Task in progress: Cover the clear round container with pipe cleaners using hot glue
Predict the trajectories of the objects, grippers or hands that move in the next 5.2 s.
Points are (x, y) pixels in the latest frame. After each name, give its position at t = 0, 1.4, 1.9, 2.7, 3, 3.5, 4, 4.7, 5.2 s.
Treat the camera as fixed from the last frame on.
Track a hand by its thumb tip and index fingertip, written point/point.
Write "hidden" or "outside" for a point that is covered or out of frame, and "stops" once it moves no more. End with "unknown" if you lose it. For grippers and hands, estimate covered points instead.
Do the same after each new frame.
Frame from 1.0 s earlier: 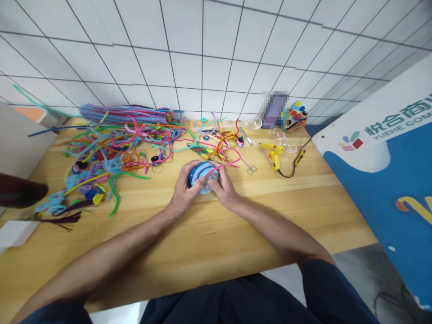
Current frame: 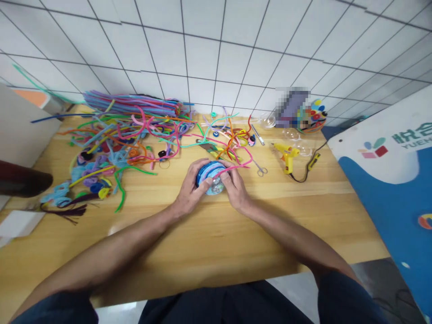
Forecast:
left hand: (210, 179)/(210, 163) (212, 182)/(209, 163) (211, 182)/(209, 163) (209, 182)/(208, 162) (197, 172)/(198, 165) (192, 165)/(195, 174) (198, 168)/(196, 170) (208, 181)/(208, 163) (209, 180)/(207, 164)
right hand: (221, 173)/(216, 162) (206, 193)/(215, 161) stops

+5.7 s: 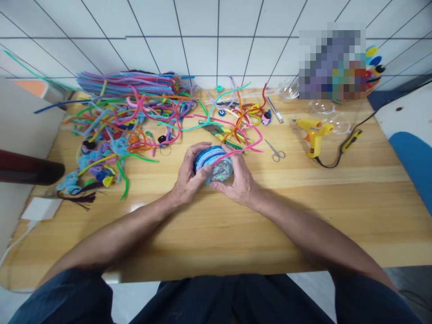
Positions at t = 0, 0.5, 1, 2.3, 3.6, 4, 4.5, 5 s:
right hand: (206, 184)/(216, 146) (207, 184)/(218, 144) (208, 183)/(221, 144) (212, 177)/(220, 146) (226, 169)/(220, 152) (224, 172)/(217, 153) (219, 178)/(215, 159) (217, 180)/(212, 158)

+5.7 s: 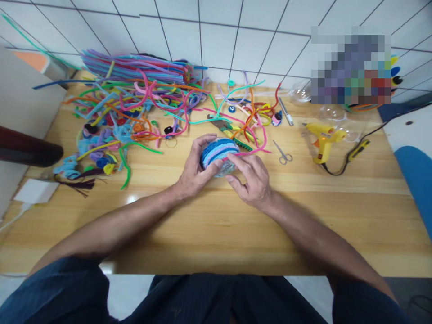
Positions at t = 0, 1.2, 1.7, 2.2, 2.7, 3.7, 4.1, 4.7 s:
left hand: (222, 164)/(215, 140) (218, 163)/(214, 137) (222, 164)/(214, 138) (219, 163)/(214, 138) (211, 165)/(213, 137) (224, 169)/(219, 138) (222, 167)/(217, 137) (219, 160)/(211, 134)

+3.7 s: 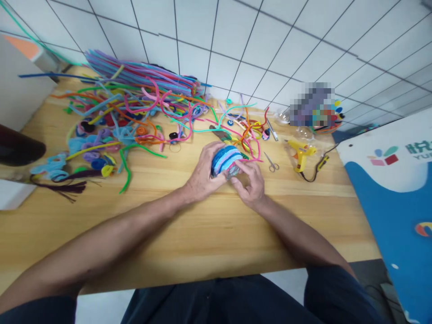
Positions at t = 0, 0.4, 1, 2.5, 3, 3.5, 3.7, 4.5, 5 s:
yellow hot glue gun: (301, 152) (301, 152) (301, 152) hidden (306, 142) (255, 170) (255, 173) (256, 187) (259, 186)
left hand: (230, 173)/(227, 146) (229, 171)/(224, 145) (226, 165)/(218, 142) (223, 154)/(218, 141) (224, 154)/(219, 140) (222, 163)/(216, 141) (224, 167)/(219, 142) (229, 176)/(224, 144) (230, 177)/(226, 145)

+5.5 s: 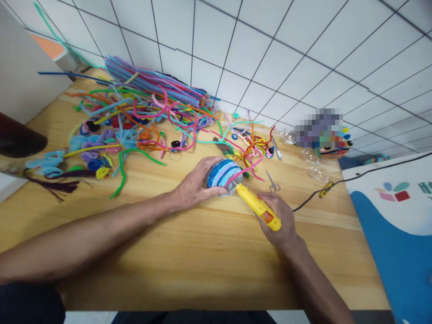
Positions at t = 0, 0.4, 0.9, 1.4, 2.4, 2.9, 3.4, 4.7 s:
yellow hot glue gun: (258, 206) (259, 206) (260, 206) (260, 208) (260, 188) (259, 193) (247, 204) (256, 205)
left hand: (226, 194)/(226, 159) (227, 195)/(227, 159) (227, 195)/(227, 159) (227, 196)/(227, 160) (226, 186)/(226, 162) (220, 180)/(221, 158) (221, 185)/(220, 157) (227, 194)/(225, 160)
right hand: (256, 206)/(252, 198) (255, 206)/(253, 200) (255, 205)/(255, 200) (254, 206)/(254, 202) (255, 196)/(252, 192) (257, 198)/(251, 185) (250, 201)/(244, 187) (259, 203)/(252, 188)

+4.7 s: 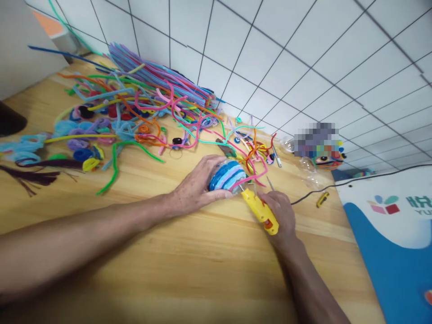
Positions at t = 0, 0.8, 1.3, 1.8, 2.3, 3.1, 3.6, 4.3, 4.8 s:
yellow hot glue gun: (260, 211) (257, 213) (253, 212) (251, 212) (249, 206) (251, 202) stops
left hand: (232, 198)/(231, 161) (231, 197)/(230, 161) (224, 193)/(223, 159) (221, 191)/(221, 157) stops
right hand: (262, 209)/(257, 192) (258, 210)/(254, 194) (254, 211)/(250, 195) (255, 209)/(251, 195) (255, 204)/(249, 194) stops

